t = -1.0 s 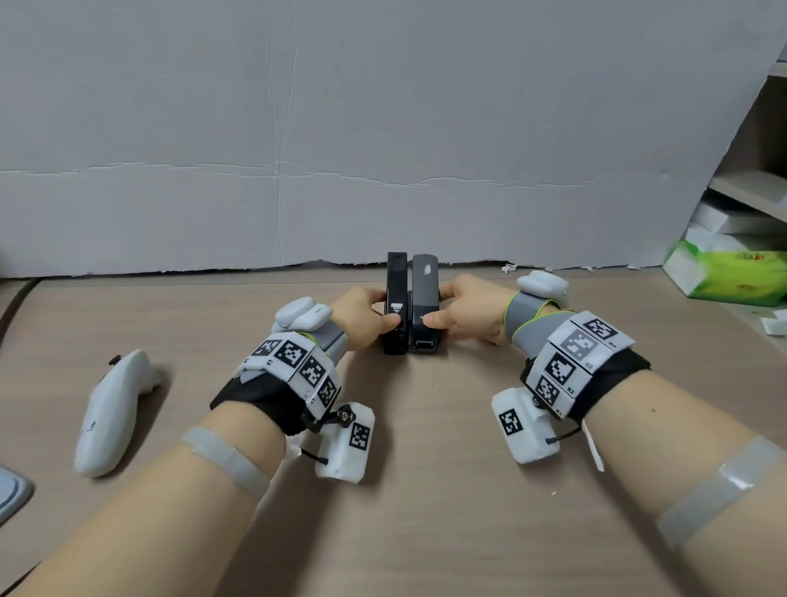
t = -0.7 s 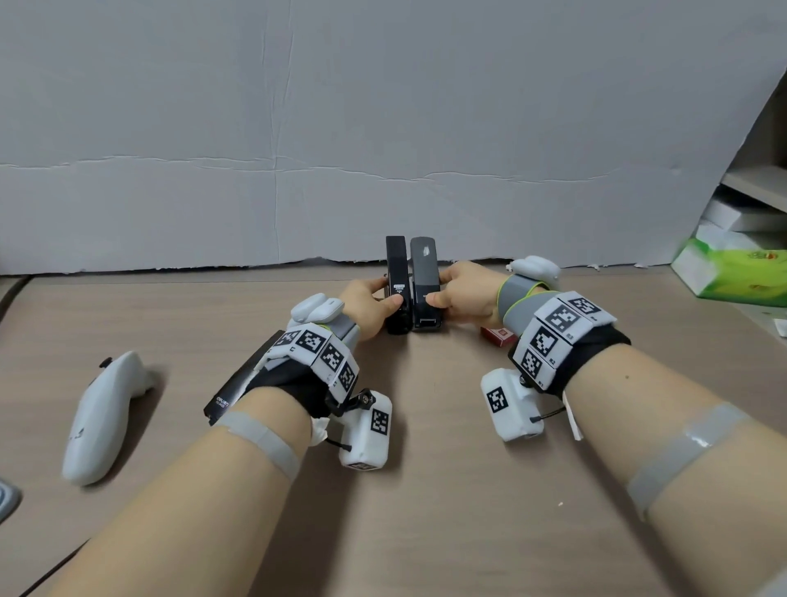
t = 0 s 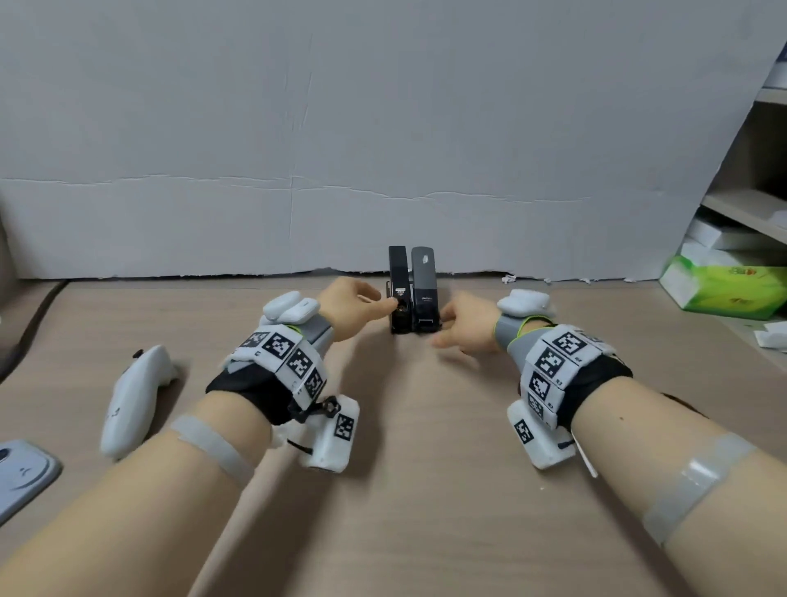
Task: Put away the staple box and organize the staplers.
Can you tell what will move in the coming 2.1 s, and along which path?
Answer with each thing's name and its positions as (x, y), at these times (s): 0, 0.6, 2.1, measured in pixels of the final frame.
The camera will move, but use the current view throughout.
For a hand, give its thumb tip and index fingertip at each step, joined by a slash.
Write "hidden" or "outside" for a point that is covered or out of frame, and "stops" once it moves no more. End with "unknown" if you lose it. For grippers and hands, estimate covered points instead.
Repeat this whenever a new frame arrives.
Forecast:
low black stapler: (269, 370) (279, 369) (378, 301)
left hand: (399, 299)/(381, 302) (277, 365)/(266, 359) (366, 277)/(362, 293)
right hand: (426, 343)/(441, 340) (449, 386)/(476, 365) (428, 311)/(434, 312)

